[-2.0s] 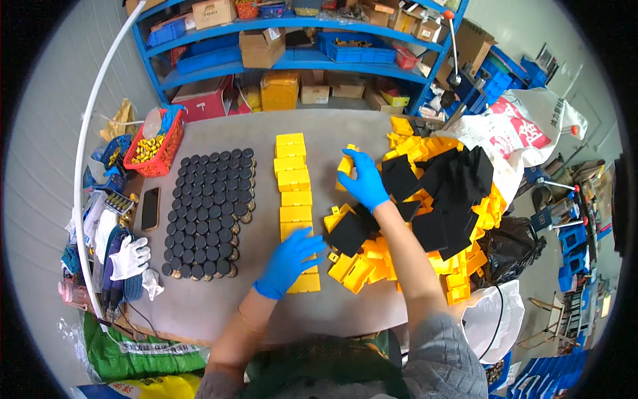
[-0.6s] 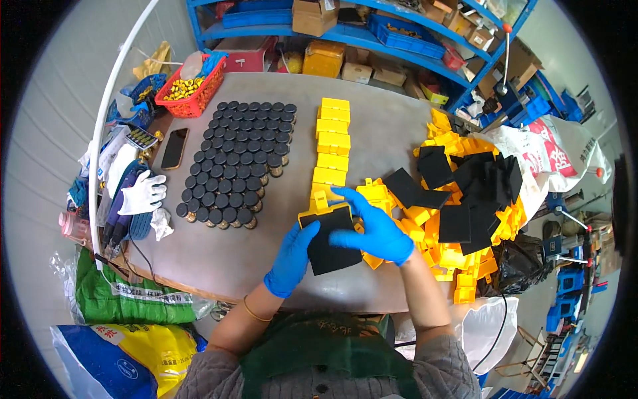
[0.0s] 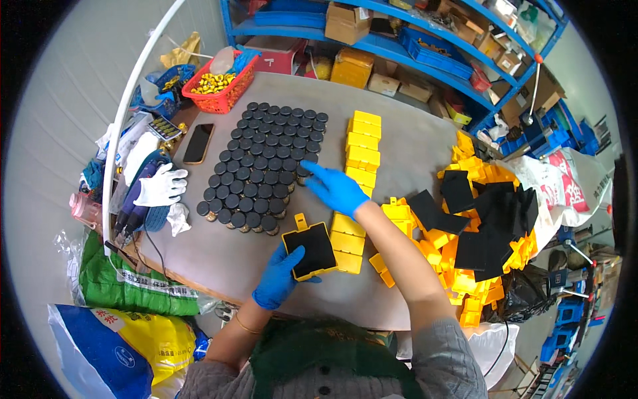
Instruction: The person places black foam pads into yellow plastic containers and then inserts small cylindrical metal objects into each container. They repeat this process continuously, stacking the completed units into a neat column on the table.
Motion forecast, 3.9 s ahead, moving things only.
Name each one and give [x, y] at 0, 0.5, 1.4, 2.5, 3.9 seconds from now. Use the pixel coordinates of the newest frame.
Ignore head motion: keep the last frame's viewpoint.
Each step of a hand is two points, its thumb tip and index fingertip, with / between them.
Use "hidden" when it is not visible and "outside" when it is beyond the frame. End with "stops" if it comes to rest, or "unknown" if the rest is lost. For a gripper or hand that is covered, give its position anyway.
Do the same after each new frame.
yellow hinged plastic container: [309, 250] [316, 239] [342, 273] [364, 171] [362, 173]
yellow hinged plastic container: [399, 215] [399, 215] [399, 215] [399, 215] [378, 236]
black foam pad: [310, 249] [314, 236] hidden hidden hidden
black foam pad: [426, 209] [426, 209] [426, 209] [426, 209] [421, 198]
black-capped metal cylinder: [303, 174] [315, 225] [340, 273] hidden hidden
left hand: [303, 249]/[309, 237] [302, 233]/[313, 219] [334, 277]/[350, 262] [335, 211]/[335, 193] [360, 245]/[364, 230]
right hand: [309, 188]/[309, 173] [330, 226]/[326, 211] [358, 288]/[349, 250] [362, 183]/[372, 163] [410, 204]/[418, 204]

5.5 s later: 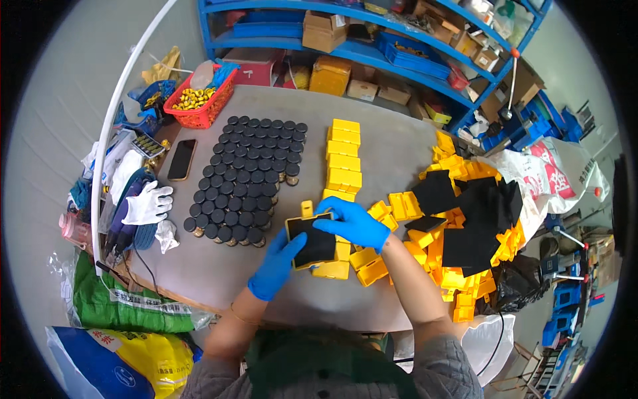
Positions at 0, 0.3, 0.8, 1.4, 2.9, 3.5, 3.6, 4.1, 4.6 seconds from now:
yellow hinged plastic container: [309, 240] [279, 243] [298, 245] [330, 264] [343, 194] stops
yellow hinged plastic container: [383, 215] [383, 215] [383, 215] [383, 215] [375, 216] [357, 239] [352, 240] [349, 224] [345, 230]
black foam pad: [311, 240] [279, 240] [296, 238] hidden hidden hidden hidden hidden hidden
black foam pad: [426, 223] [426, 223] [426, 223] [426, 223] [426, 223] [415, 223] [410, 226] [358, 239] [356, 246]
black-capped metal cylinder: hidden [274, 180] [290, 219] [330, 263] hidden hidden hidden hidden hidden
left hand: [307, 245]/[306, 223] [268, 239]/[276, 232] [275, 229]/[296, 225] [319, 260]/[329, 246] [317, 223]/[324, 217] [329, 242]/[347, 240] [330, 236]/[348, 235] [336, 239]/[346, 230] [341, 243]/[346, 228]
right hand: [319, 228]/[316, 216] [272, 182]/[274, 163] [301, 219]/[300, 203] [343, 280]/[336, 246] [364, 227]/[369, 218] [407, 214]/[412, 206] [407, 218]/[410, 215] [355, 270]/[349, 263] [377, 240]/[379, 234]

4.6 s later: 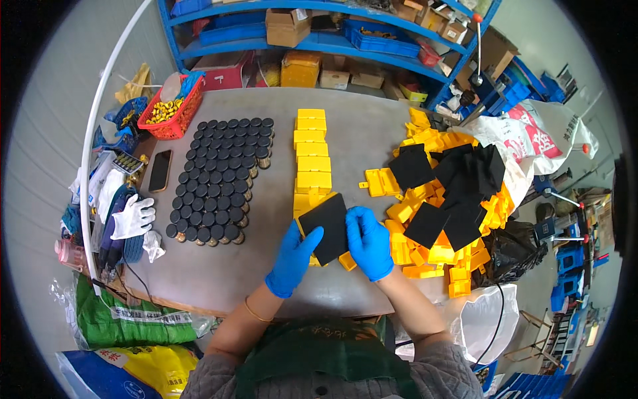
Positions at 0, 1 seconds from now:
yellow hinged plastic container: [314, 214] [279, 228]
black foam pad: [326, 228] [286, 231]
left hand: [314, 228]/[318, 213] [282, 237]/[284, 220]
right hand: [349, 221]/[351, 215] [288, 205]/[284, 195]

